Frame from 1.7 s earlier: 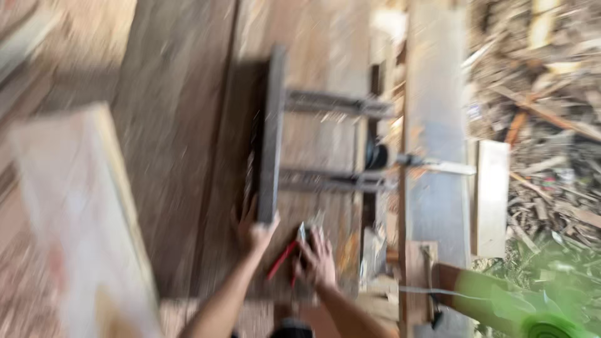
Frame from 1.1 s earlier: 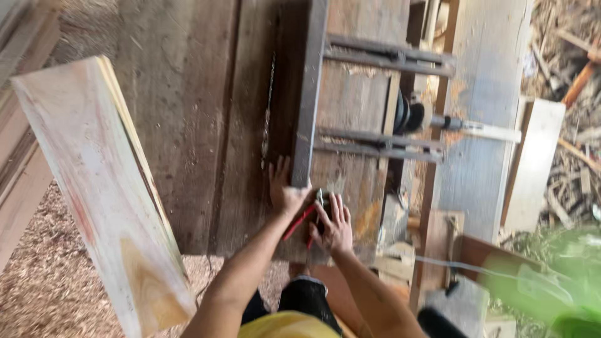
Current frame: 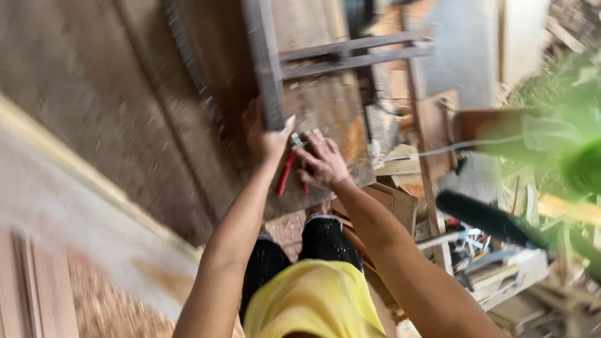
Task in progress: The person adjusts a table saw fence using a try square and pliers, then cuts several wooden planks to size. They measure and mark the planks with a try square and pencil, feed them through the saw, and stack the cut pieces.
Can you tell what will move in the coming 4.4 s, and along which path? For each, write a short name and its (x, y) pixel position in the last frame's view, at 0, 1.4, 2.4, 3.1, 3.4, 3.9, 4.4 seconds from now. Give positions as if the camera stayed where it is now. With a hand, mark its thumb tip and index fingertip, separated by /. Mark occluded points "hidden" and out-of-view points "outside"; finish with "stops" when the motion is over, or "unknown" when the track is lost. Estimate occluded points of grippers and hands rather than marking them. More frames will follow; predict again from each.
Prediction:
red-handled pliers: (294, 161) (286, 154) (286, 154) (282, 156) (315, 152) (325, 157) (325, 157)
steel try square: hidden (472, 245) (332, 197) (187, 191) (199, 189) (150, 125) (160, 120)
saw fence with two slotted arms: (262, 42) (241, 1) (241, 1) (241, 1) (241, 1) outside outside
left hand: (291, 118)/(266, 99) (264, 199)/(257, 172) (328, 237)/(337, 237) (203, 236)/(203, 212) (214, 204)/(204, 189) (153, 139)/(133, 123) (160, 134)/(143, 119)
right hand: (299, 171)/(293, 146) (462, 281)/(471, 286) (337, 248)/(340, 244) (273, 156)/(275, 129) (308, 152)/(307, 126) (253, 121)/(278, 77) (266, 119)/(274, 90)

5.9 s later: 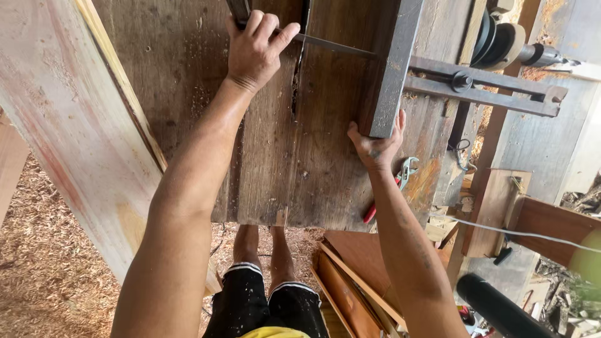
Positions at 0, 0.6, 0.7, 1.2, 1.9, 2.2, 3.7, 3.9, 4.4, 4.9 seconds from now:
steel try square: (305, 38) (304, 35) (303, 40) (301, 54) (306, 54) (307, 56) (306, 60) (307, 60) (305, 58) outside
saw fence with two slotted arms: (399, 52) (399, 52) (398, 51) (402, 58) (403, 62) (404, 64) (408, 62) (411, 62) (410, 39) (413, 17)
left hand: (280, 23)/(303, 18) (293, 37)/(292, 14) (291, 39)/(288, 27) (288, 40)/(292, 40) (289, 56)/(304, 34) (286, 49)/(302, 40) (287, 60)/(301, 46) (288, 60)/(303, 46) (289, 57)/(299, 47) outside
right hand: (355, 125)/(373, 109) (355, 126)/(370, 111) (356, 128)/(372, 110) (358, 130)/(403, 105) (357, 129)/(401, 105) (362, 133)/(407, 104) (365, 135)/(393, 120) (367, 135)/(398, 117) (362, 137)/(385, 120) (359, 144)/(376, 128)

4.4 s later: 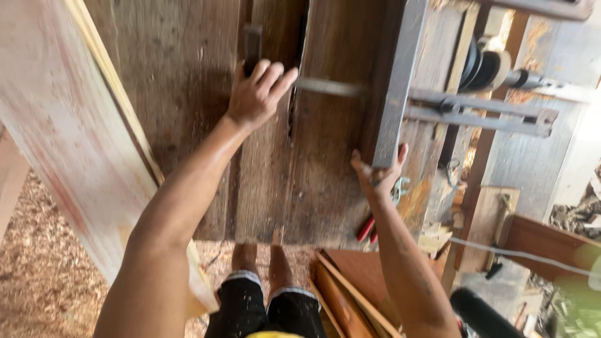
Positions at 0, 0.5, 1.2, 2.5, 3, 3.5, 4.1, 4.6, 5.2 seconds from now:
steel try square: (300, 84) outside outside (229, 132) stops
saw fence with two slotted arms: (401, 64) (400, 53) (403, 57) (386, 35) stops
fence bolt with washer: (449, 107) (449, 107) (449, 107) (449, 107) (449, 107) (439, 101) (441, 101) (453, 98) (437, 112)
left hand: (286, 78)/(295, 69) outside outside (384, 93)/(376, 88) (428, 89)/(409, 72) stops
right hand: (356, 155)/(378, 138) (353, 161)/(370, 146) (353, 164)/(367, 152) (346, 156)/(372, 128) (362, 160)/(374, 131) (418, 112)/(421, 103) (413, 115)/(421, 108) (412, 115)/(433, 118) (417, 108)/(425, 122)

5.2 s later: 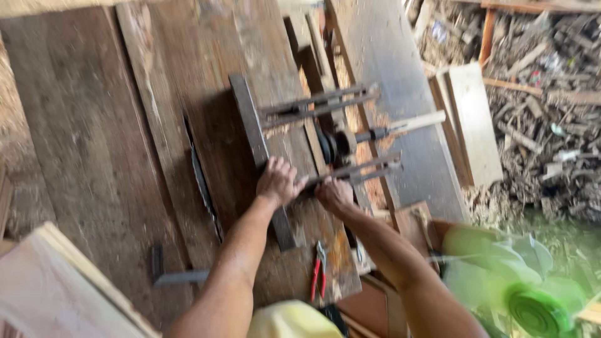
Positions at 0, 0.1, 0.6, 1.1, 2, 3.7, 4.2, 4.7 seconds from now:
saw fence with two slotted arms: (260, 158) (260, 158) (258, 159) (257, 162) (258, 164) (262, 175) (262, 167) (256, 157)
left hand: (306, 178)/(293, 173) (306, 179)/(292, 175) (303, 181)/(291, 177) (298, 181)/(288, 179) (294, 181)/(289, 180) (293, 183)/(287, 185) (293, 180)/(287, 181) (292, 178)/(287, 179)
right hand: (318, 182)/(331, 187) (317, 186)/(330, 187) (319, 133)/(319, 120) (295, 109)/(301, 109) (287, 107)/(302, 112) unknown

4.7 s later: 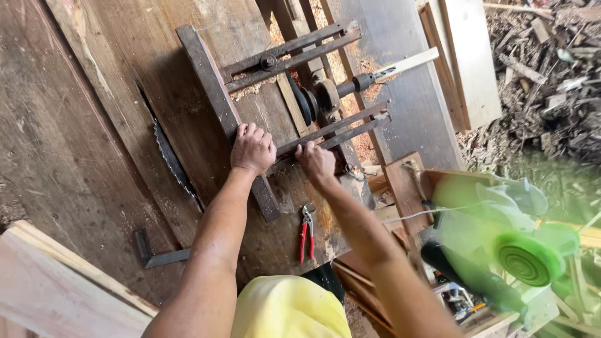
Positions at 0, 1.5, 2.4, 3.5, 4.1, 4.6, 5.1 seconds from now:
red-handled pliers: (307, 232) (329, 167) (316, 166) (327, 163) (311, 167) (318, 119) (292, 79)
right hand: (298, 144)/(312, 149) (324, 174)/(328, 176) (306, 172)/(310, 175) (325, 175)/(330, 175) (301, 175)/(304, 180) (309, 125)/(311, 131) (294, 95)/(299, 97)

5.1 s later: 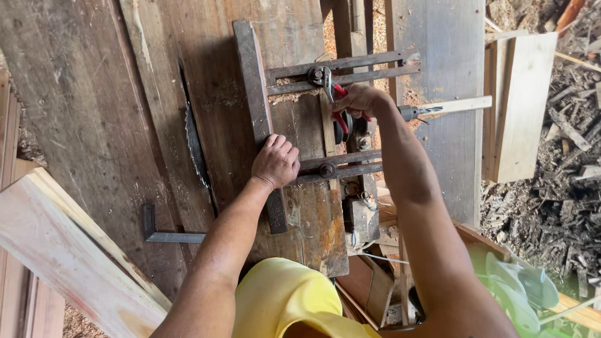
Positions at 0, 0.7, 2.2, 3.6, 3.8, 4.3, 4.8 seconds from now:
red-handled pliers: (336, 97) (334, 101) (308, 104) (335, 104) (335, 99) (343, 195) (332, 193)
right hand: (332, 107)/(337, 110) (320, 106)/(322, 112) (296, 103)/(296, 111) (329, 114)/(336, 118) (328, 104)/(334, 114) (334, 200)/(336, 209) (326, 196)/(328, 198)

